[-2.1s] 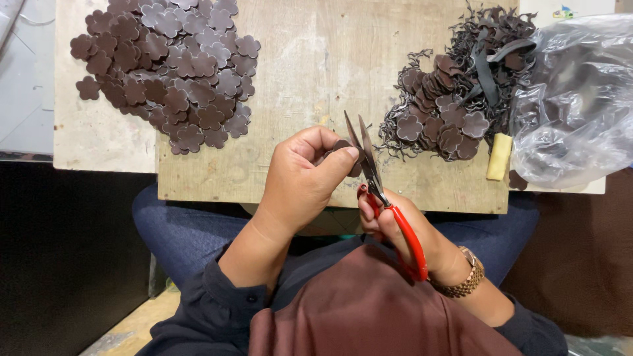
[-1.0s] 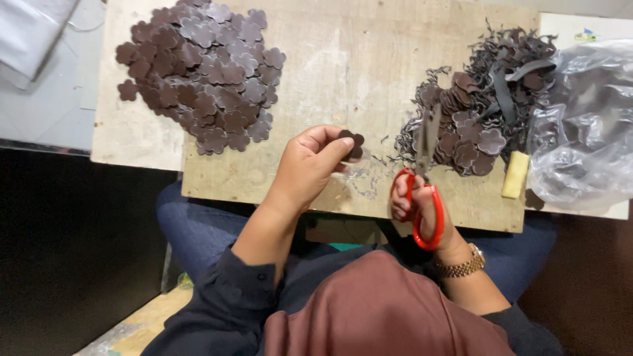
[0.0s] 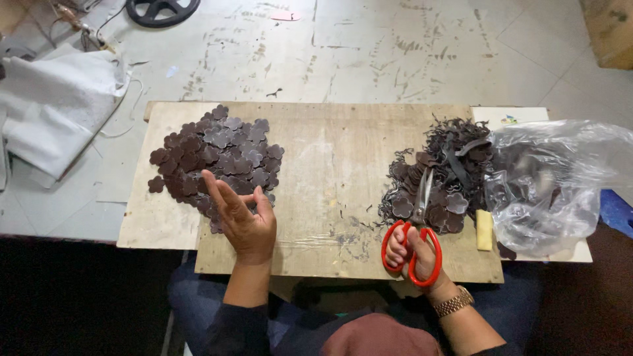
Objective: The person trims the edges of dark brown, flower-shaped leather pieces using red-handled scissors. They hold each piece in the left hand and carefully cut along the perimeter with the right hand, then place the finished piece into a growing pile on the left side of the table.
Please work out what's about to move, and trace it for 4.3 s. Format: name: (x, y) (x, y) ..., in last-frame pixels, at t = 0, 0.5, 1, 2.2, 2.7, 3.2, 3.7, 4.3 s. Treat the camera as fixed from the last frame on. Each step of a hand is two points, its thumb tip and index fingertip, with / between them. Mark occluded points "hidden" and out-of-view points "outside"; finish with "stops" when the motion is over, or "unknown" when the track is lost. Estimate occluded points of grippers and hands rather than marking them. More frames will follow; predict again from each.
red-handled scissors: (417, 220) (412, 222) (412, 217) (484, 137) (632, 128) (605, 143) (570, 133) (584, 182)
left hand: (259, 186)/(215, 178) (261, 175)/(179, 230) (265, 199)/(176, 273) (294, 115)/(278, 97) (232, 103)/(121, 117) (270, 96)/(301, 83) (224, 99)/(134, 106) (348, 164)/(341, 126)
right hand: (415, 226)/(401, 240) (403, 230)/(393, 240) (401, 224)/(394, 237) (447, 142)/(478, 130) (603, 111)/outside (582, 119)/(596, 127) (538, 132)/(611, 110) (585, 183)/(535, 172)

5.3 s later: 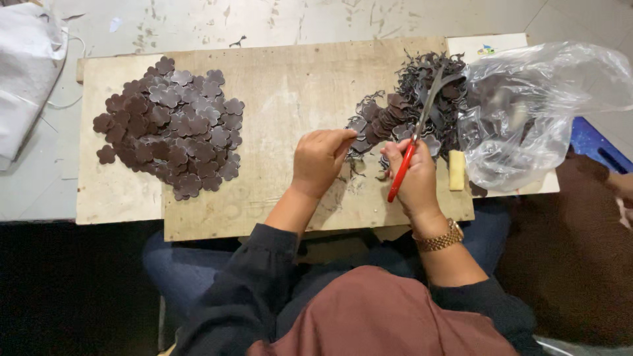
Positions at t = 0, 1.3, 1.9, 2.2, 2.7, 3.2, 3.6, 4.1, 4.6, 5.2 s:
red-handled scissors: (416, 134) (358, 176) (351, 178) (351, 178) (350, 182) (350, 180) (346, 180) (344, 180) stops
brown flower-shaped leather piece: hidden (329, 131) (324, 135) (326, 137) (324, 143) (324, 143) (318, 144) (313, 144) (314, 144) (315, 149)
left hand: (353, 141)/(353, 133) (317, 139)/(320, 131) (316, 141)/(316, 141) (322, 142)/(316, 144) (320, 146)/(313, 149) (321, 146)/(314, 149) (315, 146)/(309, 148) (313, 146)/(305, 146) (313, 146)/(306, 147) (315, 151)/(307, 151)
right hand: (390, 143)/(395, 147) (340, 199)/(336, 185) (345, 198)/(323, 186) (349, 199)/(325, 189) (347, 208)/(330, 191) (350, 199)/(339, 207) (349, 195)/(344, 209) (347, 192)/(340, 204) (347, 191)/(341, 213) (340, 198)/(342, 211)

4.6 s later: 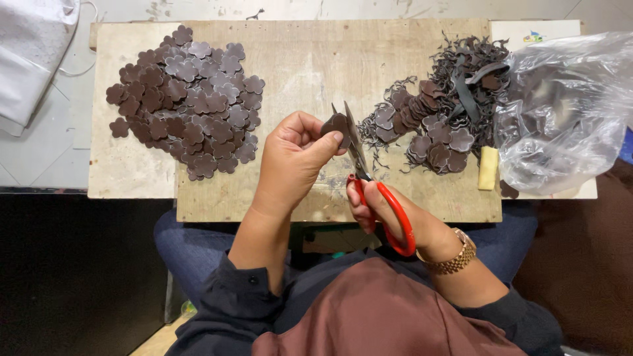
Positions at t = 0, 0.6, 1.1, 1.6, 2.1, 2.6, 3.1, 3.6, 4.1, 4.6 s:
red-handled scissors: (363, 173) (363, 175) (367, 173) (370, 176) (375, 176) (376, 177) (378, 175) (376, 172) (373, 172) (370, 175)
brown flower-shaped leather piece: (337, 132) (337, 137) (347, 137) (352, 139) (355, 143) (359, 146) (363, 145) (357, 144) (350, 145) (340, 142)
left hand: (336, 134)/(328, 134) (337, 139)/(329, 138) (345, 141)/(336, 140) (349, 135)/(345, 131) (353, 140)/(350, 136) (355, 142)/(354, 142) (356, 144)/(349, 149) (352, 142)/(343, 146) (344, 142)/(341, 144) (336, 137)/(332, 138)
right hand: (369, 184)/(360, 206) (360, 191)/(360, 204) (373, 186)/(355, 204) (377, 193)/(353, 206) (382, 190)/(358, 208) (390, 195)/(349, 199) (381, 185)/(357, 200) (377, 183)/(366, 201) stops

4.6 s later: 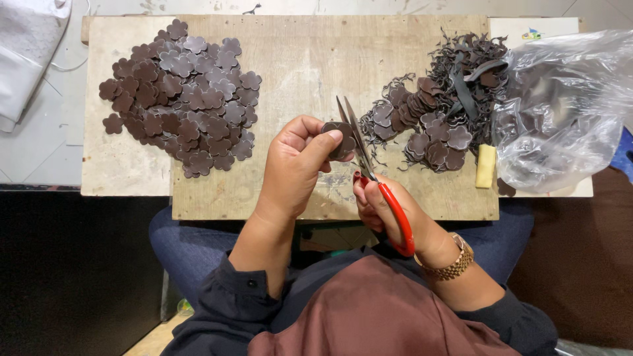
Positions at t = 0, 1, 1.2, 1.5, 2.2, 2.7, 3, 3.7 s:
brown flower-shaped leather piece: (338, 139) (331, 134) (333, 135) (335, 133) (334, 130) (324, 125) (333, 127) (337, 124)
left hand: (334, 134)/(330, 135) (340, 132)/(333, 132) (342, 133)/(334, 134) (344, 132)/(336, 133) (342, 128)/(337, 126) (334, 128)/(334, 108) (339, 132)/(326, 108) (342, 130)/(332, 117)
right hand: (372, 183)/(365, 204) (359, 189)/(355, 201) (359, 193)/(358, 202) (365, 182)/(356, 201) (366, 180)/(361, 201) (358, 191)/(352, 193) (360, 197)/(351, 197) (363, 201)/(363, 202)

